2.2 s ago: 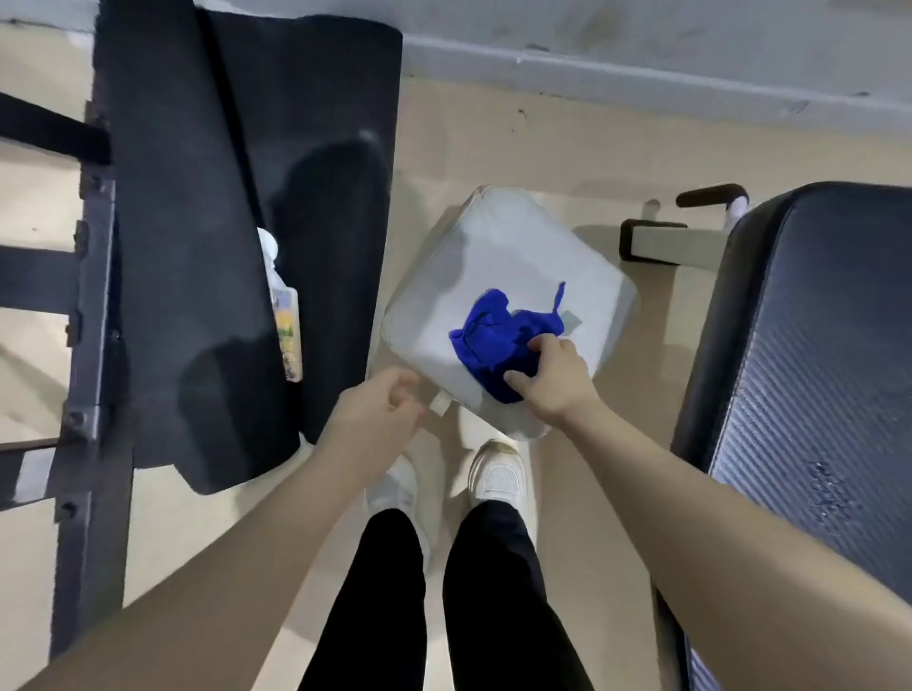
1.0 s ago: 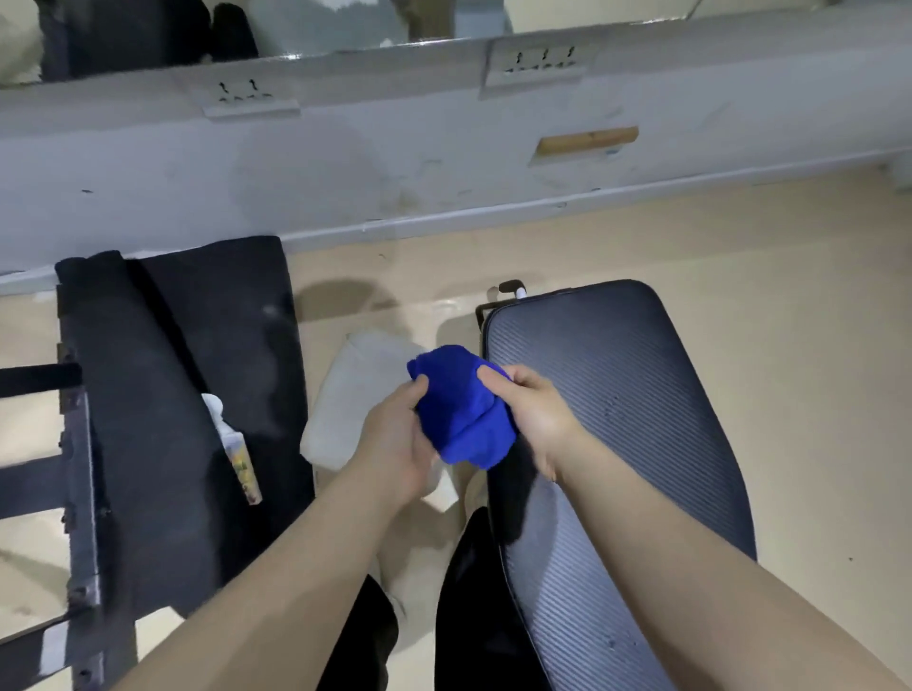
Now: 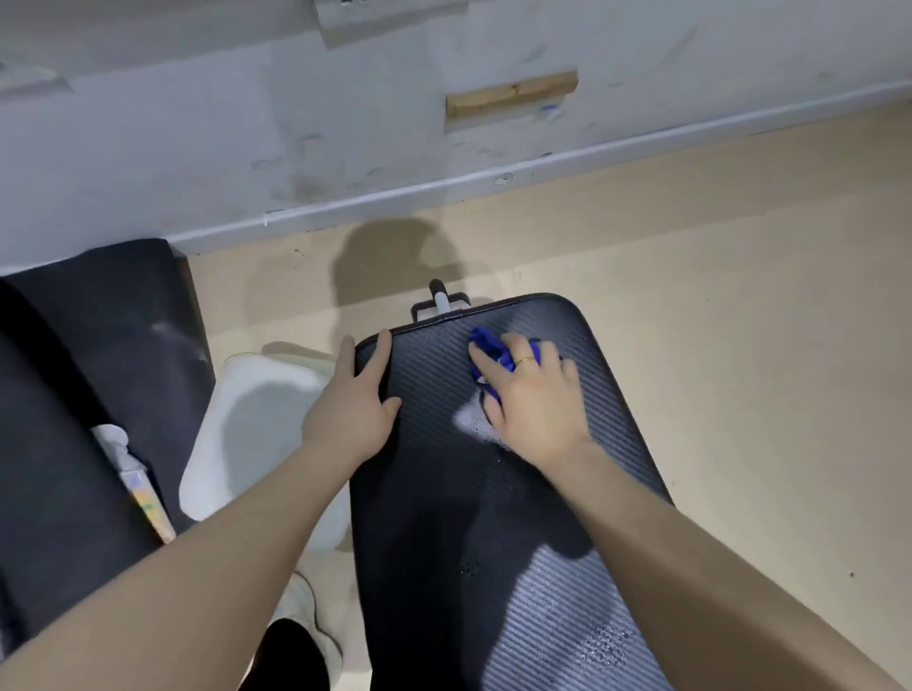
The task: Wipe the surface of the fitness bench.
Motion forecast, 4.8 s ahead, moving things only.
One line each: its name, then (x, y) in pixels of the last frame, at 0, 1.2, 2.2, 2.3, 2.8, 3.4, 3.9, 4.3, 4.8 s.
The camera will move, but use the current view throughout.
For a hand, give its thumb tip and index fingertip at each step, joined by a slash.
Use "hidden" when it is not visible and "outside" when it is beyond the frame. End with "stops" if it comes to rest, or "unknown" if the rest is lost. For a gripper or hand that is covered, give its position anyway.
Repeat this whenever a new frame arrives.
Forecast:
blue towel: (499, 356) (380, 366) (388, 478) (404, 466) (475, 410) (543, 387) (579, 438) (590, 430) (425, 522)
left hand: (394, 386)/(382, 320) (314, 393)/(342, 384) (351, 515)/(378, 448) (389, 534)/(364, 435) (450, 517)/(342, 441) (448, 515)/(342, 437) (445, 514)/(342, 439) (444, 515)/(343, 438) (369, 521)/(375, 470)
right hand: (494, 400)/(483, 353) (373, 408)/(365, 366) (393, 522)/(373, 482) (423, 507)/(394, 474) (490, 457)/(460, 416) (542, 426)/(523, 383) (582, 488)/(556, 435) (583, 478)/(567, 425) (440, 578)/(410, 531)

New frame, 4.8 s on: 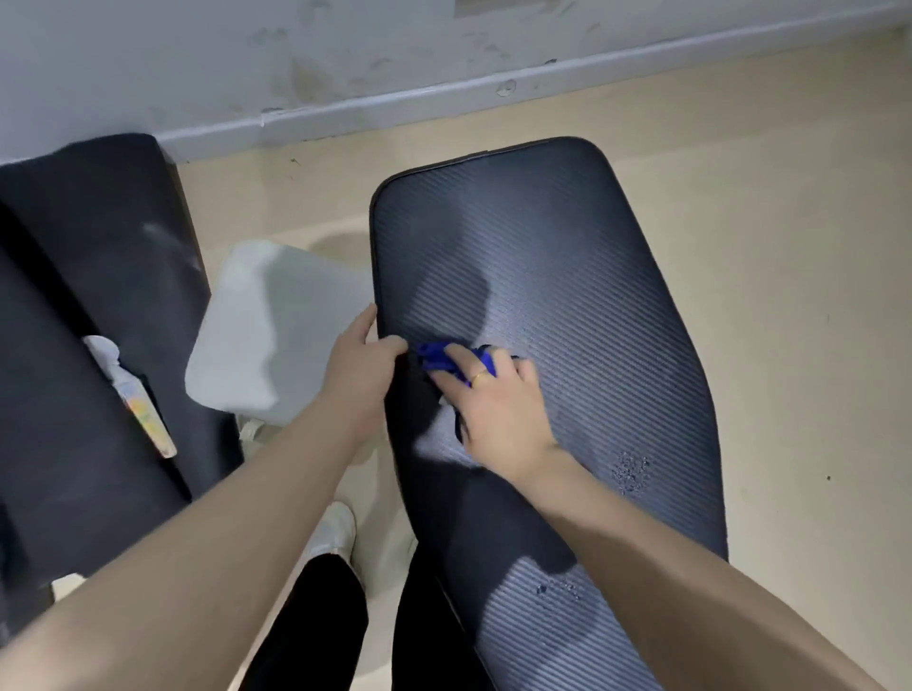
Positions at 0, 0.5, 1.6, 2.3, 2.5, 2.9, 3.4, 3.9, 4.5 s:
blue towel: (453, 363) (407, 390) (508, 353) (525, 424) (582, 345) (604, 345) (640, 336) (618, 368) (571, 412)
left hand: (402, 348)/(406, 304) (373, 366)/(392, 387) (444, 392)/(377, 368) (497, 409)/(424, 354) (495, 419)/(453, 363) (500, 459)/(499, 421) (489, 452)/(496, 419) stops
right hand: (468, 417)/(439, 371) (415, 434)/(387, 397) (511, 378)/(487, 341) (535, 456)/(511, 418) (582, 368)/(568, 333) (602, 370)/(585, 332) (630, 362)/(619, 323) (614, 399)/(596, 356) (573, 440)/(554, 399)

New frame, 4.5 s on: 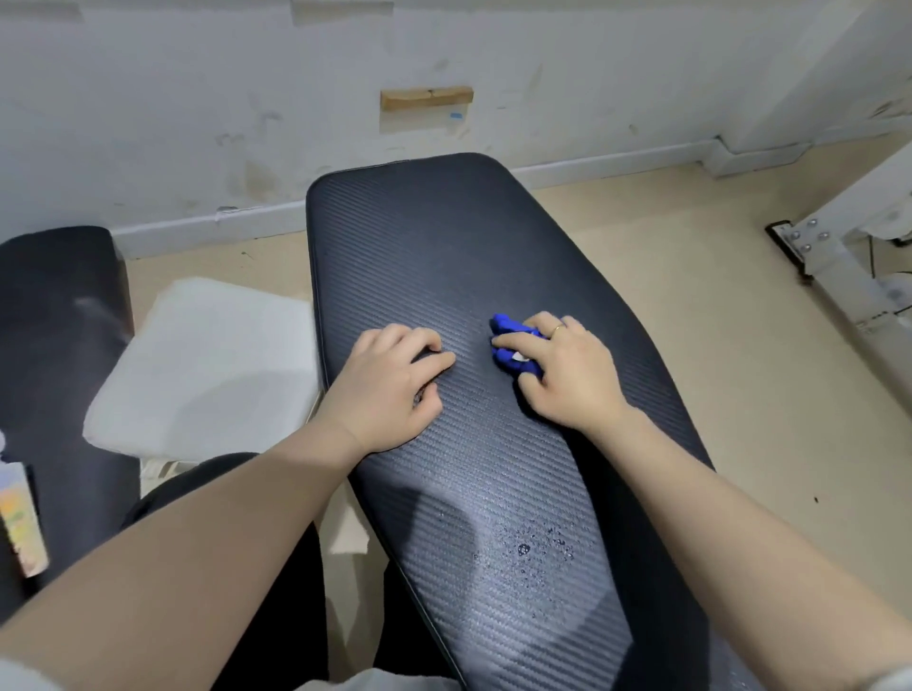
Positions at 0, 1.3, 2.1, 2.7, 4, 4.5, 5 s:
blue towel: (516, 343) (384, 434) (353, 467) (448, 406) (578, 437) (636, 361) (646, 348)
left hand: (433, 384)/(447, 361) (360, 399)/(366, 378) (307, 382)/(341, 382) (396, 469)/(371, 419) (538, 532)/(514, 486) (504, 524)/(514, 487) (496, 517)/(512, 485)
right hand: (523, 366)/(497, 341) (401, 469)/(368, 442) (374, 493)/(346, 477) (465, 436)/(438, 410) (598, 472)/(560, 433) (640, 388)/(615, 357) (653, 373)/(630, 341)

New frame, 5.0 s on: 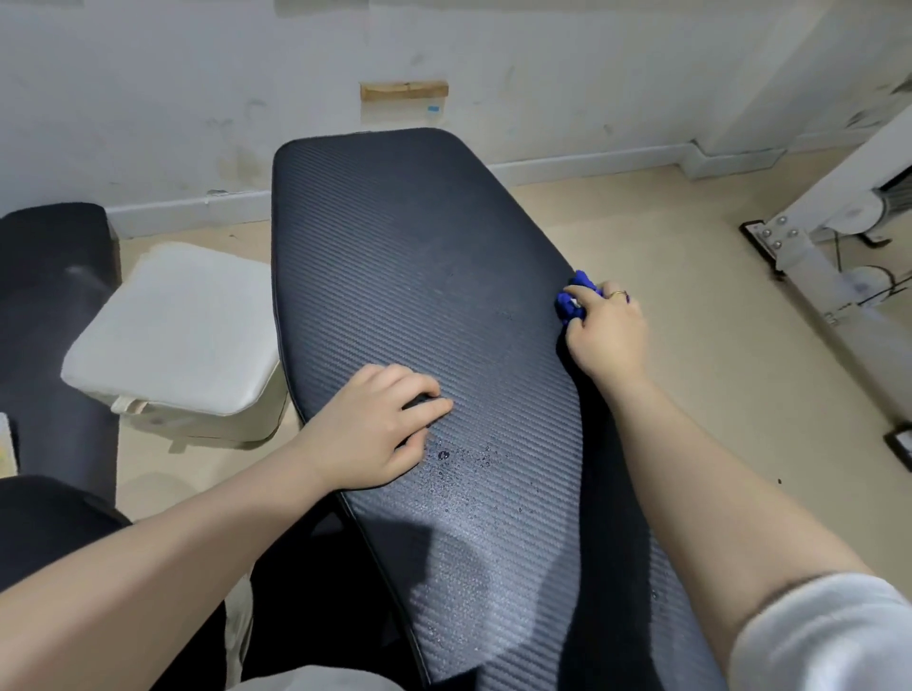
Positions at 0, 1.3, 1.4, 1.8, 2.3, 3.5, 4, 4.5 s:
blue towel: (577, 296) (453, 363) (432, 374) (397, 347) (339, 391) (447, 425) (484, 361) (450, 442)
left hand: (420, 429)/(442, 407) (373, 424)/(377, 378) (354, 415)/(303, 353) (329, 407)/(286, 355) (307, 398)/(294, 357) (296, 400)/(263, 378) unknown
right hand: (582, 317)/(565, 292) (458, 392)/(446, 362) (432, 406)/(420, 370) (390, 371)/(382, 341) (333, 416)/(330, 389) (450, 452)/(430, 418) (494, 378)/(467, 349) (470, 467)/(433, 439)

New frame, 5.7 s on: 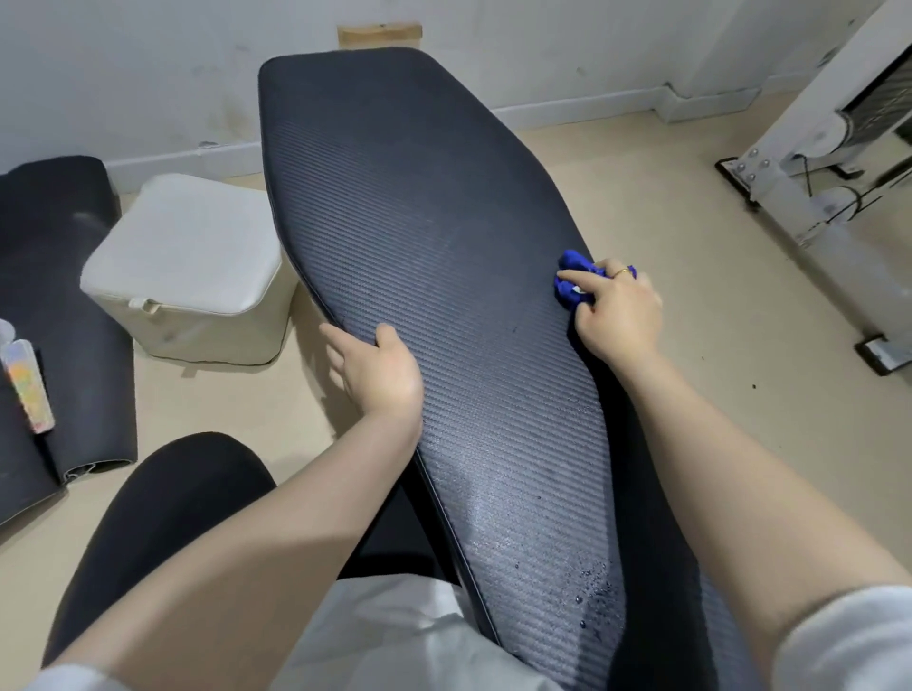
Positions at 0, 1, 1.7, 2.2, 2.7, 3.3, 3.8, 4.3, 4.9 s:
blue towel: (579, 276) (406, 385) (474, 352) (509, 364) (537, 361) (578, 369) (466, 332) (447, 366) (451, 501)
left hand: (373, 329)/(316, 325) (365, 343)/(336, 321) (369, 344)/(338, 321) (410, 404)/(364, 367) (412, 378)/(354, 371) (415, 377)/(359, 364) (380, 365)/(397, 364) (392, 392)/(395, 378) (400, 395)/(367, 363)
right hand: (588, 298)/(559, 274) (414, 413)/(392, 383) (480, 376)/(459, 338) (508, 393)/(497, 359) (546, 394)/(521, 364) (591, 391)/(562, 365) (476, 351)/(446, 330) (471, 390)/(426, 366) (473, 527)/(437, 511)

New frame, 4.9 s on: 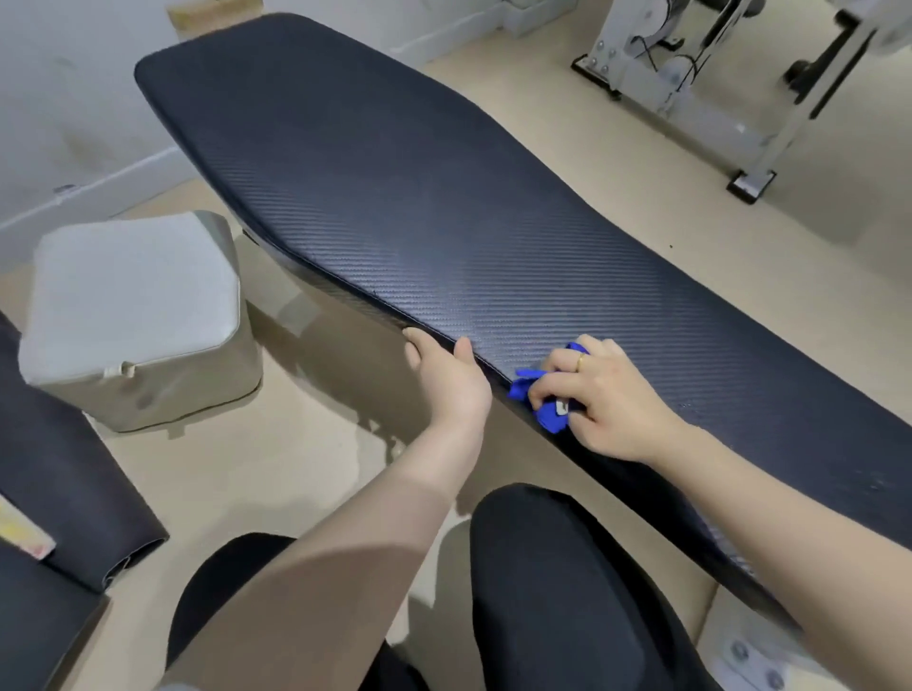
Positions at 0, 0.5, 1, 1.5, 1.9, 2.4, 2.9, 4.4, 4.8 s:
blue towel: (547, 393) (572, 403) (588, 415) (601, 316) (631, 293) (635, 253) (575, 323) (671, 363) (654, 489)
left hand: (457, 334)/(407, 324) (456, 334)/(400, 322) (533, 401)/(483, 384) (507, 384)/(467, 379) (511, 396)/(463, 383) (512, 395)/(462, 379) (520, 389)/(480, 374) (535, 376)/(473, 378) (567, 439)/(530, 409)
right hand: (579, 400)/(536, 408) (606, 413)/(560, 418) (629, 427)/(567, 420) (631, 329)/(583, 322) (660, 305)/(614, 298) (652, 271)/(619, 252) (602, 349)/(558, 324) (704, 379)/(644, 356) (696, 511)/(636, 506)

